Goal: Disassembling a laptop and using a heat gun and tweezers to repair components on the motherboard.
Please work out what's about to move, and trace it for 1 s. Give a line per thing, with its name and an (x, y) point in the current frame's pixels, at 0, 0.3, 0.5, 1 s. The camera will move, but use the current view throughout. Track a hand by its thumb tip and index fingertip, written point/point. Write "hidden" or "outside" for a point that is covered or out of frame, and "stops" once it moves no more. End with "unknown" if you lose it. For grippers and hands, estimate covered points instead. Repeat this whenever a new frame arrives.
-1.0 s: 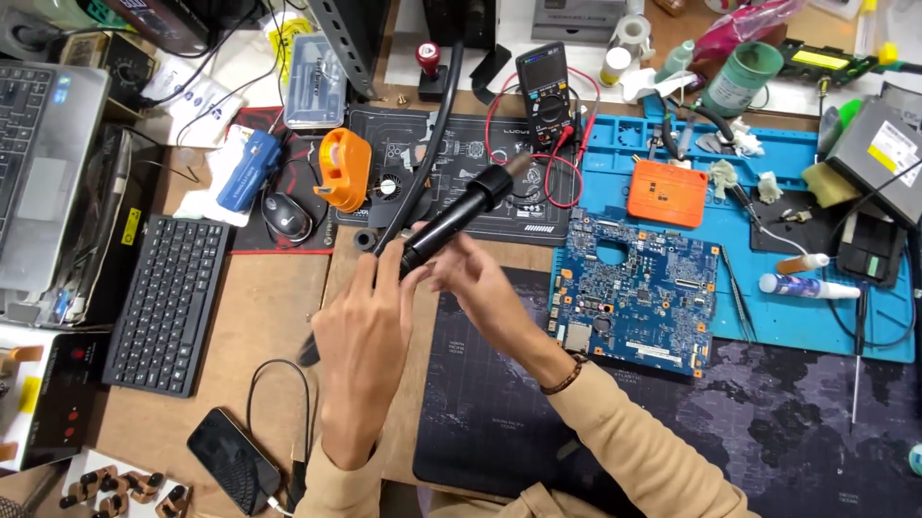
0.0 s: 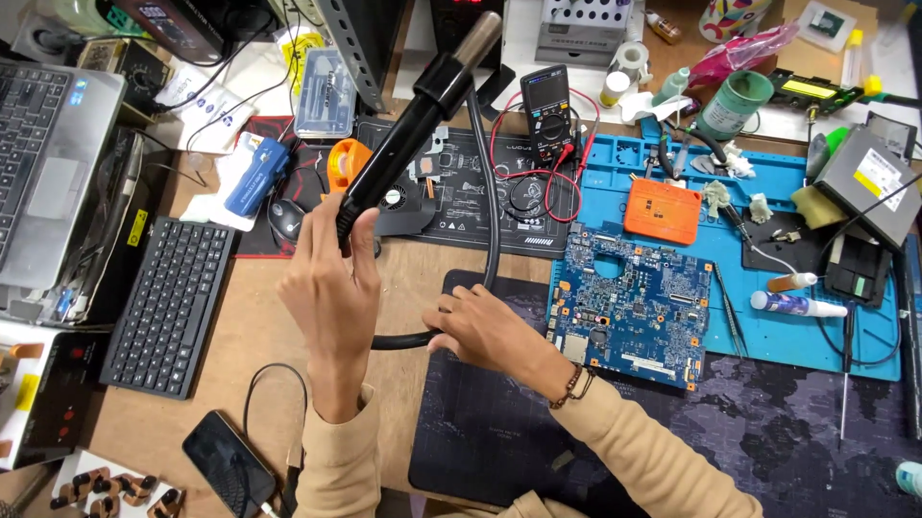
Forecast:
black heat gun with hose: (412, 129) (367, 126) (365, 125) (389, 118)
left hand: (369, 208)/(348, 197) (345, 215)/(337, 203) (350, 206)/(345, 197) (386, 176)/(366, 178)
right hand: (432, 350)/(438, 330) (449, 343)/(453, 326) (468, 337)/(469, 317) (517, 273)/(503, 271)

